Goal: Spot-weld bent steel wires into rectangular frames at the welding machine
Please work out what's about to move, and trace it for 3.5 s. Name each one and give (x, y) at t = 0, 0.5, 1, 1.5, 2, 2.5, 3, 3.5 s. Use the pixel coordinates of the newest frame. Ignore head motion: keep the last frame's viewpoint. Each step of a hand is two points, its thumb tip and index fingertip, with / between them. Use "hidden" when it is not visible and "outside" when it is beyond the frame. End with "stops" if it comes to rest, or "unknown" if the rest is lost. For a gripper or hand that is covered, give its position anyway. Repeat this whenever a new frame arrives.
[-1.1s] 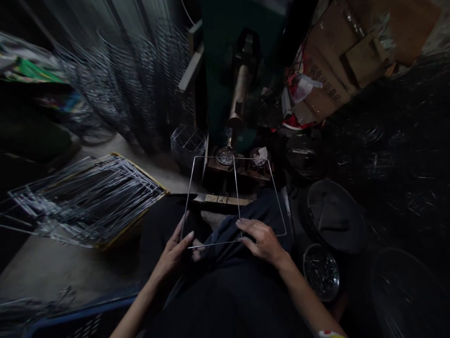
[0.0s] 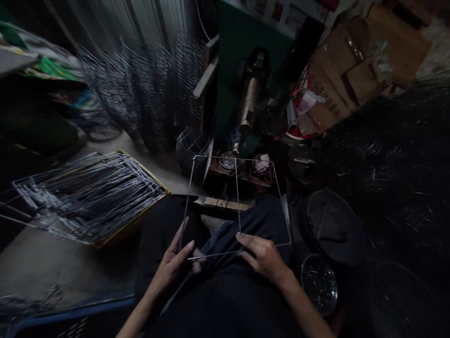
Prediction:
rectangular wire frame: (237, 205) (238, 204) (240, 205) (239, 202) (239, 183) (235, 133) (231, 128) (231, 125)
straight steel wire rod: (238, 199) (240, 197) (242, 200) (241, 197) (241, 182) (235, 130) (233, 126) (232, 123)
left hand: (196, 242)/(186, 221) (198, 243)/(188, 221) (197, 245)/(186, 225) (197, 244)/(185, 221) (205, 222)/(194, 200) (206, 152)/(195, 139) (204, 146)/(194, 135) (203, 146)/(194, 135)
right hand: (240, 254)/(234, 237) (243, 255)/(237, 238) (245, 259)/(239, 242) (245, 254)/(238, 237) (242, 228)/(239, 211) (245, 161)/(245, 151) (244, 154)/(245, 145) (256, 148)/(261, 141)

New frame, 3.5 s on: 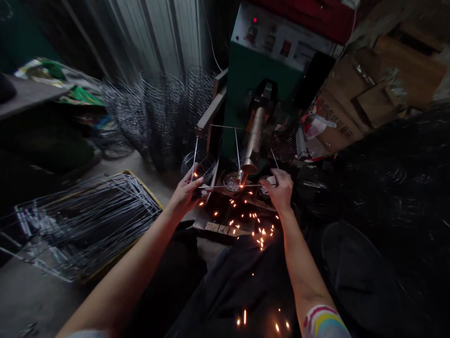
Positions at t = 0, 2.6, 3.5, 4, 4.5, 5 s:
rectangular wire frame: (236, 157) (246, 219) (237, 204) (234, 200) stops
left hand: (205, 181)/(197, 166) (224, 227)/(221, 231) (217, 226)/(218, 232) (216, 222)/(216, 228) (217, 218)/(220, 222) (218, 215)/(220, 220)
right hand: (263, 180)/(268, 172) (327, 273)/(324, 262) (241, 202)/(241, 208) (240, 200)/(240, 205) (241, 196)/(241, 201) (241, 193)/(241, 198)

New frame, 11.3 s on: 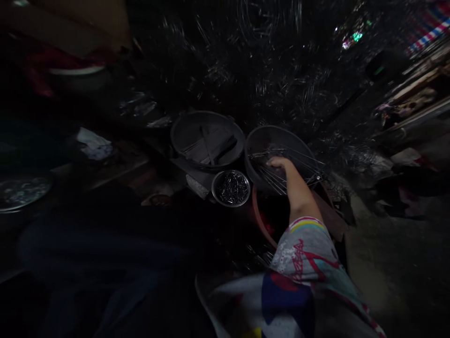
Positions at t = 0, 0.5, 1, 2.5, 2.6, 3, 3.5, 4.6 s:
right hand: (262, 156)/(269, 159) (246, 76)/(252, 81) outside unknown

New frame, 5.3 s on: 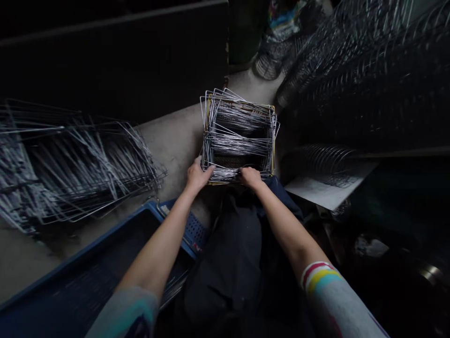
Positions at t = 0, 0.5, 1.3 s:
left hand: (212, 167)/(203, 157) (209, 164)/(201, 159) (172, 248)/(169, 245)

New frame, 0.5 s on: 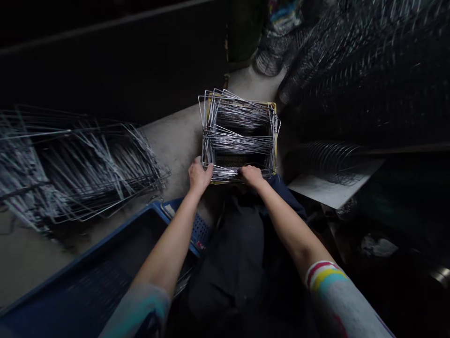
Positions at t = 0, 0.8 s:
left hand: (211, 163)/(203, 158) (176, 246)/(174, 243)

